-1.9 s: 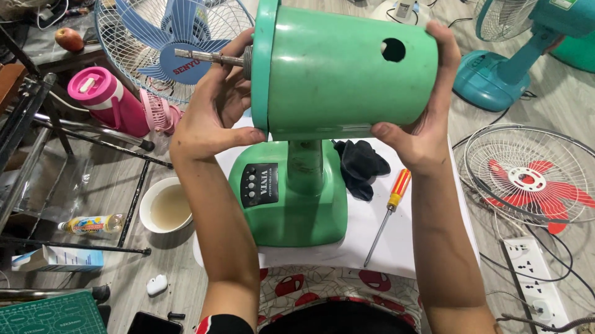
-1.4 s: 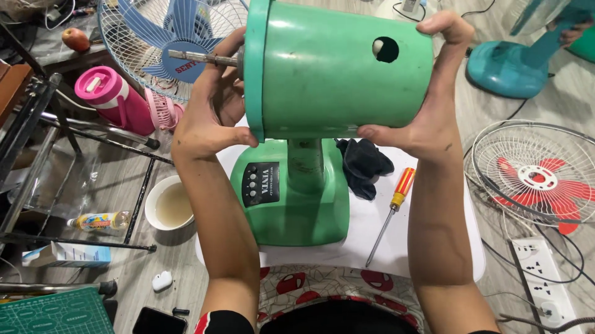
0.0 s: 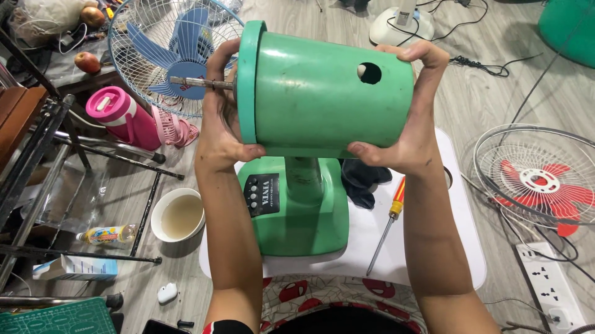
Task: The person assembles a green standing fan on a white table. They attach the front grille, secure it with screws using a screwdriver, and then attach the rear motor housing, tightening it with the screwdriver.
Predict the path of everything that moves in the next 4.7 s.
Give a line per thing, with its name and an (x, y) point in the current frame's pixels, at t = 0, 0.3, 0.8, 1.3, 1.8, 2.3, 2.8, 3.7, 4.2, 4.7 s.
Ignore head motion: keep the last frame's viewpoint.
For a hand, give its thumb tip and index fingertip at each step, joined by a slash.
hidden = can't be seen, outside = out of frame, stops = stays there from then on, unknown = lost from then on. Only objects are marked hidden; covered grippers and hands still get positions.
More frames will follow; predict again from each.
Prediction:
green table fan body: (301, 181) (300, 181) (299, 180) (300, 180) (299, 179) (299, 180) (292, 180) (292, 172) (294, 173) (296, 177)
green rear motor housing: (333, 97) (331, 96) (334, 92) (333, 93) (324, 91) (317, 93) (292, 90) (299, 87) (313, 91) (329, 95)
left hand: (265, 146)/(238, 43) (265, 148)/(236, 41) (261, 150)/(237, 46) (261, 153)/(240, 44) (247, 158)/(234, 43) (241, 148)/(231, 57) (189, 120)/(226, 97) (198, 100)/(209, 57) (225, 118)/(210, 58) (224, 142)/(197, 54)
right hand: (354, 144)/(406, 52) (352, 142)/(406, 52) (357, 140)/(410, 50) (353, 143)/(399, 52) (335, 143)/(393, 40) (331, 146)/(391, 39) (307, 131)/(376, 48) (321, 114)/(364, 46) (333, 115)/(382, 41) (351, 130)/(417, 43)

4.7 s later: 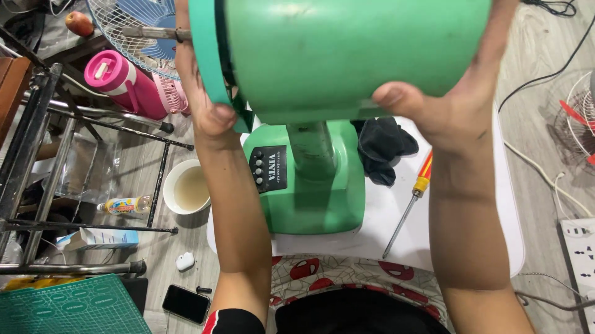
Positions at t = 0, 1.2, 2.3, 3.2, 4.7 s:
green rear motor housing: (353, 51) (350, 44) (329, 42) (331, 43) (331, 35)
left hand: (226, 114)/(189, 2) (253, 97)/outside (283, 68)/outside (283, 59)/outside (216, 21)/outside
right hand: (379, 96)/outside (365, 91)/outside (341, 90)/(422, 2) (338, 92)/outside (357, 78)/outside

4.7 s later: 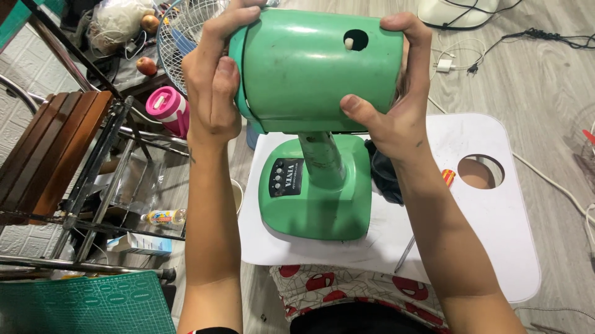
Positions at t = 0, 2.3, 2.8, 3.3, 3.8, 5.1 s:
green table fan body: (320, 162) (306, 145) (287, 153) (295, 173) (309, 175) (336, 181)
green rear motor housing: (321, 71) hidden (237, 61) (239, 58) (286, 84) (301, 84)
red and yellow screwdriver: (440, 190) (440, 190) (440, 190) (440, 190) (440, 190) (490, 169)
left hand: (234, 67)/(256, 17) (240, 83)/(289, 68) (208, 91)/(256, 78) (232, 119)/(247, 94) (258, 130)/(262, 107) (365, 141)/(250, 59)

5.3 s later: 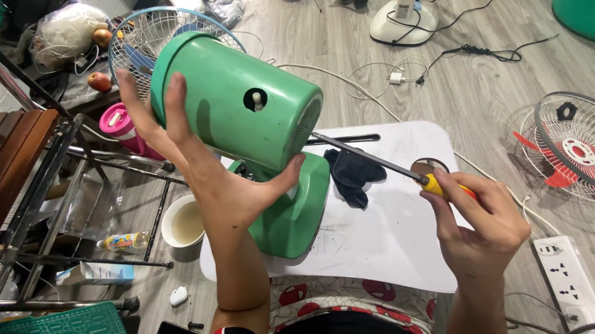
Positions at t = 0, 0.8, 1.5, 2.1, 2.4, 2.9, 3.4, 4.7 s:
red and yellow screwdriver: (416, 176) (425, 180) (441, 167) (437, 168) (437, 168) (429, 172) stops
left hand: (309, 150)/(178, 82) (309, 149)/(184, 73) (307, 148)/(190, 72) (306, 148)/(184, 72) (308, 149)/(185, 72) (309, 148)/(187, 74) (310, 147)/(183, 74) (309, 149)/(177, 73)
right hand: (423, 193)/(438, 174) (451, 194)/(469, 194) (542, 205)/(574, 183) (512, 216)/(547, 194) (498, 208)/(537, 189) (480, 202)/(529, 184) (480, 206)/(536, 189) (465, 197)/(539, 179)

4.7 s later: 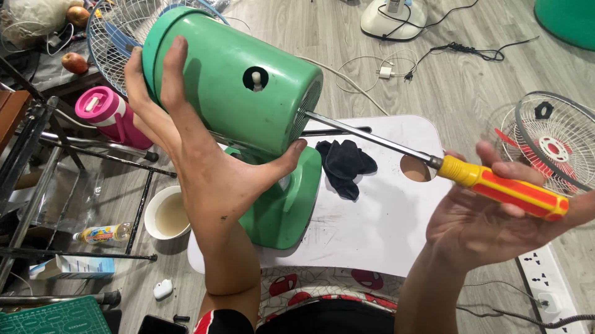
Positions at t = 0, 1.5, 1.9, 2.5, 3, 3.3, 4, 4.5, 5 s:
green table fan body: (279, 187) (279, 190) (280, 192) (279, 193) (278, 178) (279, 175) (270, 181) (256, 184) (266, 180)
green rear motor housing: (240, 83) (246, 88) (247, 88) (247, 92) (252, 87) (250, 88) (243, 91) (215, 90) (208, 106)
red and yellow screwdriver: (435, 163) (426, 175) (429, 177) (424, 174) (424, 166) (417, 175) (419, 181) (389, 219) (387, 221)
left hand: (310, 141)/(179, 50) (319, 158)/(175, 59) (314, 146)/(166, 63) (313, 153)/(163, 68) (229, 134)/(248, 10) (234, 117)/(246, 29) (274, 162)/(209, 140) (266, 163)/(260, 148) (260, 154)/(219, 114)
right hand: (460, 194)/(532, 177) (467, 203)/(517, 199) (466, 199)/(483, 197) (455, 215)/(489, 172) (455, 187)/(465, 168) (459, 197)/(443, 185) (419, 200)/(422, 178) (395, 234)/(396, 219) (394, 234)/(396, 220)

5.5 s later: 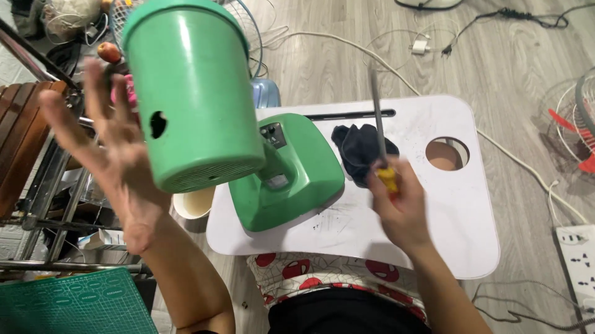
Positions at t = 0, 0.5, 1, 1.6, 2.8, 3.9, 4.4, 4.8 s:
green table fan body: (275, 167) (263, 157) (268, 165) (284, 175) (290, 183) (289, 189) (287, 188) (280, 189)
green rear motor housing: (195, 97) (170, 93) (177, 94) (212, 88) (236, 87) (241, 93) (240, 90) (236, 91)
red and yellow screwdriver: (384, 160) (273, 79) (270, 89) (455, 205) (453, 210) (442, 227) (448, 221) (444, 214)
left hand: (149, 245)/(52, 105) (162, 194)/(64, 80) (215, 175)/(94, 93) (275, 156)/(153, 114) (308, 144)/(177, 119) (307, 155)/(182, 125) (309, 152)/(184, 129) (302, 152)/(175, 126)
right hand: (369, 180)/(371, 171) (258, 107)/(250, 50) (258, 120)/(242, 67) (455, 246)/(469, 198) (489, 264)/(460, 238) (482, 286)/(457, 258) (476, 259)/(492, 241) (491, 271)/(511, 236)

